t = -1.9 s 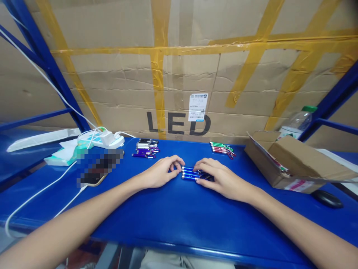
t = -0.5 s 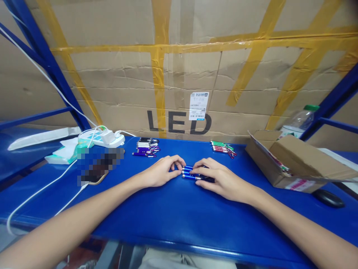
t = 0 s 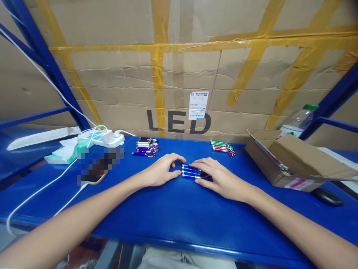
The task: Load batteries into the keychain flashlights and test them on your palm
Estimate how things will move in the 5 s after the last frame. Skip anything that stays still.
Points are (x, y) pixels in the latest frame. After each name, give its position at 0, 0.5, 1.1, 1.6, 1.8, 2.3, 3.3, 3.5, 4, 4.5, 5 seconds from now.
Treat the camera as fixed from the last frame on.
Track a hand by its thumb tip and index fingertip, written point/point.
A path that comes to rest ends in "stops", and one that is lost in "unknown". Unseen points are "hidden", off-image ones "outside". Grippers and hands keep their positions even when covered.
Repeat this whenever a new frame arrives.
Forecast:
blue keychain flashlight: (190, 177) (190, 177) (190, 177) (190, 177) (190, 177) (190, 177) (192, 179) (193, 181) (196, 170) (201, 164) (199, 170)
left hand: (180, 172)/(186, 163) (181, 173)/(187, 165) (184, 180)/(187, 168) (185, 180)/(183, 172) (185, 180)/(183, 172) (185, 180)/(185, 171) (185, 181)/(185, 169) (182, 174)/(184, 165) (184, 159)/(183, 161) (186, 156)/(185, 163) (175, 140)/(183, 150)
right hand: (195, 181)/(188, 168) (196, 179)/(191, 172) (198, 179)/(193, 173) (197, 179)/(192, 173) (197, 179)/(191, 173) (197, 179)/(191, 173) (197, 181)/(194, 177) (197, 182)/(198, 182) (200, 174)/(199, 171) (201, 168)/(195, 163) (199, 174)/(194, 173)

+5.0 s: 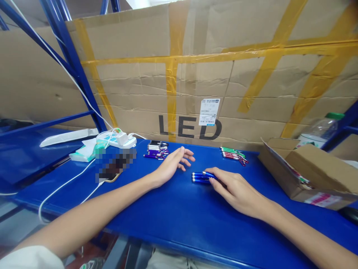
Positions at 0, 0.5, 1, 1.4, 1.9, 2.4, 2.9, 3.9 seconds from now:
blue keychain flashlight: (210, 176) (211, 175) (211, 179) (217, 171) (214, 176) (213, 180) (213, 178) (216, 172)
left hand: (187, 145)/(193, 155) (178, 140)/(192, 149) stops
right hand: (209, 180)/(204, 179) (210, 180)/(204, 180) (211, 182)/(206, 185) (214, 173)/(209, 172) (212, 177)/(209, 180) (212, 181)/(211, 185) (211, 180)/(210, 184) (214, 173)/(209, 172)

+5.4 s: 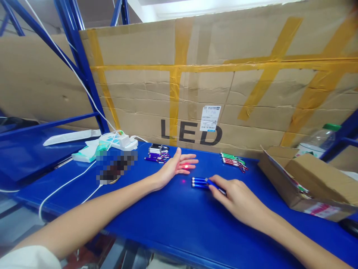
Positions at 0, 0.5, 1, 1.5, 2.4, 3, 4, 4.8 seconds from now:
blue keychain flashlight: (214, 185) (212, 192) (213, 184) (215, 185) (217, 188) (217, 187) (219, 183) (217, 186)
right hand: (209, 185)/(209, 190) (207, 190)/(210, 198) (209, 185)/(206, 184) (210, 185)/(207, 183) (211, 187)/(206, 184) (212, 182)/(209, 182) stops

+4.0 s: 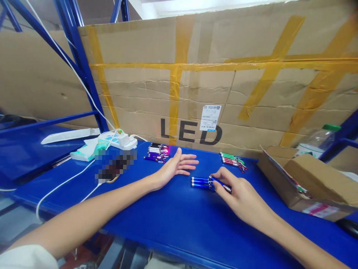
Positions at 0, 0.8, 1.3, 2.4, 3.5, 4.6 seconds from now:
blue keychain flashlight: (219, 182) (217, 186) (215, 189) (214, 194) (222, 178) (212, 181)
right hand: (213, 181)/(213, 184) (212, 184)/(210, 184) (208, 187)/(208, 190) (209, 192)/(207, 194) (217, 180)/(213, 177) (212, 183)/(203, 178)

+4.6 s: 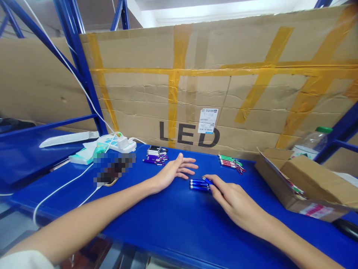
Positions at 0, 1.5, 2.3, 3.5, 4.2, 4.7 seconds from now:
blue keychain flashlight: (210, 183) (211, 187) (211, 180) (212, 184) (212, 187) (205, 189)
left hand: (185, 151)/(197, 161) (182, 149)/(196, 160) (182, 149)/(196, 160) (182, 149)/(197, 160) (181, 148)/(194, 159) (201, 177)/(198, 182)
right hand: (210, 185)/(201, 180) (208, 188)/(198, 182) (209, 183)/(202, 177) (210, 185)/(203, 183) (208, 188)/(202, 187) (204, 194)/(203, 196)

